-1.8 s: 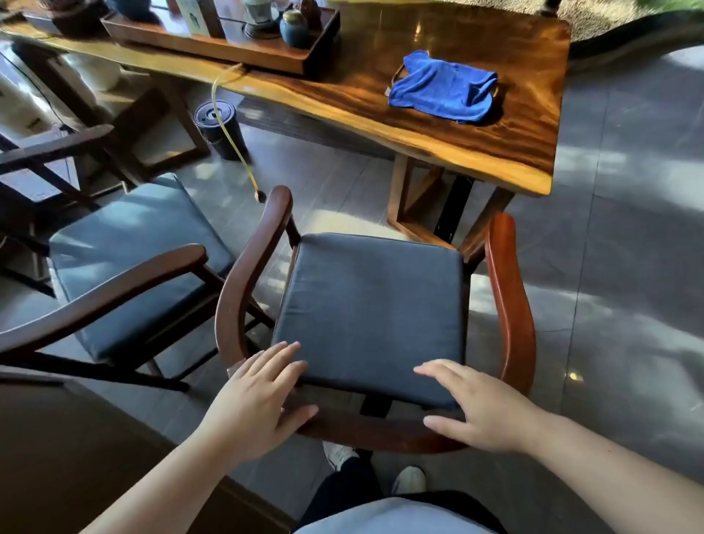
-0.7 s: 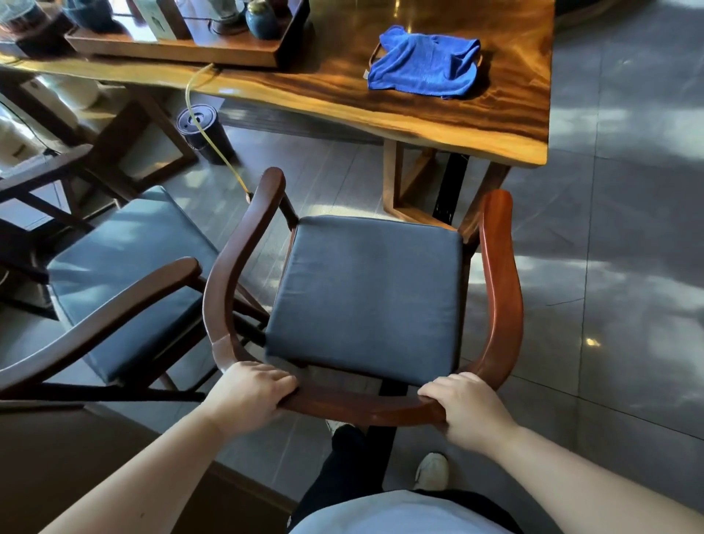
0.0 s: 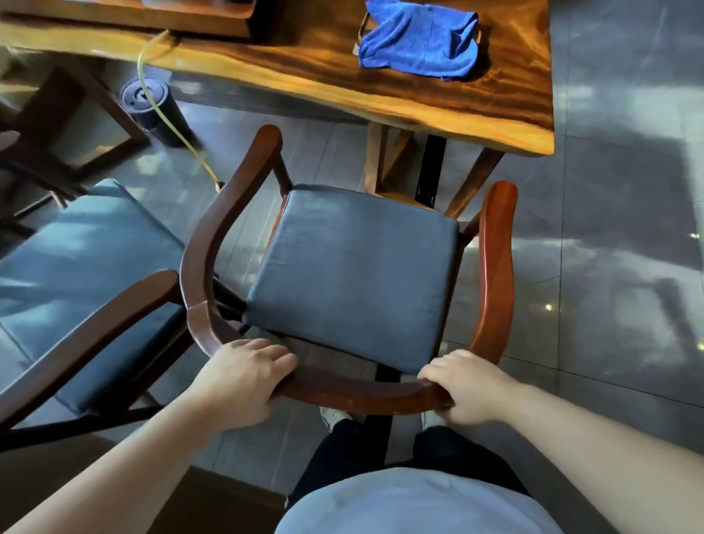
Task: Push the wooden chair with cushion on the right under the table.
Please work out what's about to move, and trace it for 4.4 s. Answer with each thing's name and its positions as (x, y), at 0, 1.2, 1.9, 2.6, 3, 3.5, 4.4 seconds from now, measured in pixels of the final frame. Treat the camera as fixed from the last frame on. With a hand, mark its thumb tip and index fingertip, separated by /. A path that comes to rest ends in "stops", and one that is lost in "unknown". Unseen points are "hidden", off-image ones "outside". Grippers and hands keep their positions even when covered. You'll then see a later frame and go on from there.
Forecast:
wooden armchair with blue cushion: (354, 281) (381, 270) (374, 267) (370, 259) (363, 257) (355, 246) (359, 246)
left hand: (276, 394)/(285, 375) (391, 396)/(391, 391) (392, 376)/(395, 371) (274, 361)/(289, 329) (255, 340)/(279, 322) (238, 300)/(261, 290) (257, 314)/(268, 284)
right hand: (443, 406)/(422, 386) (511, 339)/(490, 325) (522, 303)/(503, 291) (433, 372)/(411, 341) (416, 366)/(405, 346) (379, 337)/(376, 326) (390, 340)/(388, 319)

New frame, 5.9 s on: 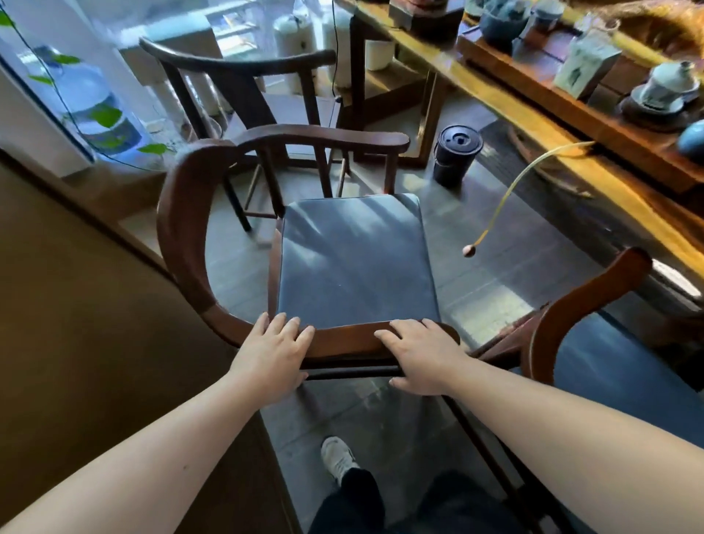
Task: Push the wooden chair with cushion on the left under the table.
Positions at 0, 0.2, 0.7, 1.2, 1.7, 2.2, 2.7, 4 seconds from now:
wooden armchair with blue cushion: (352, 262) (350, 263) (357, 261) (389, 249) (395, 241) (366, 234) (393, 233) (395, 186)
left hand: (312, 365)/(313, 316) (304, 363)/(304, 314) (309, 358)/(307, 336) (398, 343)/(390, 321) (358, 318)/(357, 281) (259, 262)/(269, 257) (328, 293)/(327, 281) (291, 168)/(300, 167)
right hand: (387, 378)/(377, 327) (370, 366)/(357, 315) (380, 353)/(370, 326) (457, 321)/(439, 301) (418, 335)/(405, 298) (315, 339)/(327, 329) (402, 351)/(405, 343) (325, 238)/(337, 234)

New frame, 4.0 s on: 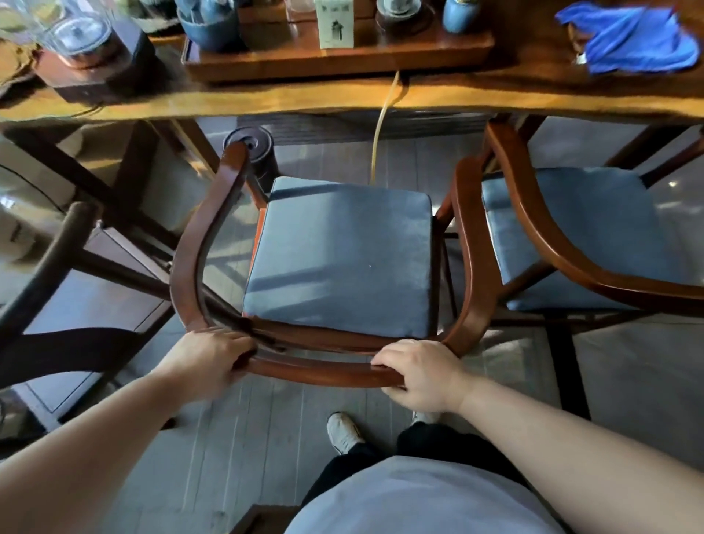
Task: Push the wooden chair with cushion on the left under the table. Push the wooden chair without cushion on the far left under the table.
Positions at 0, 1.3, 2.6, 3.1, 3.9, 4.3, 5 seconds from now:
wooden armchair with blue cushion: (341, 262) (351, 248) (355, 236) (356, 236) (348, 214) stops
left hand: (242, 371)/(248, 357) (316, 350)/(312, 330) (325, 320)/(321, 302) (322, 314)/(318, 294) (280, 308)/(261, 256) (168, 318)/(131, 268) outside
right hand: (384, 387)/(374, 366) (427, 339)/(418, 319) (426, 318)/(419, 295) (421, 318)/(414, 292) (309, 319)/(289, 259) (213, 298)/(189, 256) (35, 328)/outside

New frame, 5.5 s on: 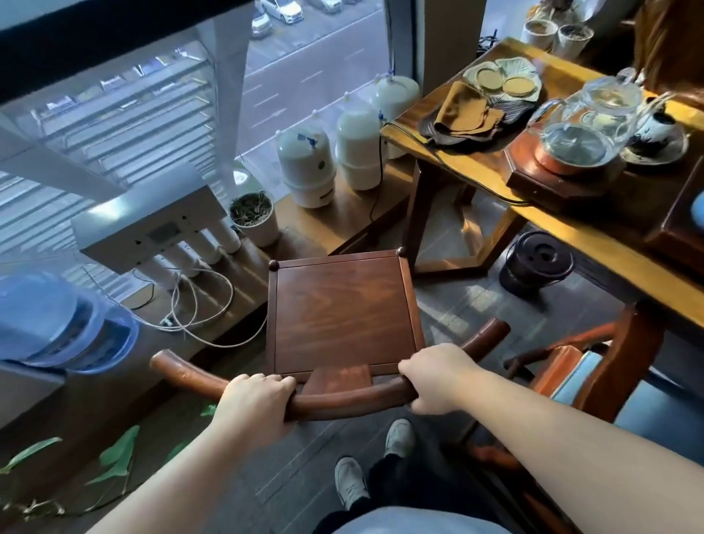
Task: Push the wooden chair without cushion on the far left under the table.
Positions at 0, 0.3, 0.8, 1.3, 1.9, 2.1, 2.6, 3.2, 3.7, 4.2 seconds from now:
wooden chair without cushion: (341, 319) (342, 319) (350, 327) (377, 329) (415, 326) (417, 326) (428, 327) (443, 326) stops
left hand: (292, 422)/(285, 401) (279, 413)/(282, 399) (280, 419)/(285, 404) (286, 401)/(298, 388) (323, 354)/(339, 349) (317, 339)/(328, 340) (331, 319)/(336, 323) (353, 310)/(357, 313) (355, 317)/(356, 319) (359, 340)/(377, 319)
right hand: (408, 401)/(410, 378) (421, 402)/(424, 390) (419, 425)/(420, 415) (422, 453)/(423, 442) (437, 445)/(439, 435) (438, 443)/(438, 434) (434, 437)/(438, 431) (450, 431)/(454, 425) (460, 442)/(464, 435) (433, 426)/(459, 391)

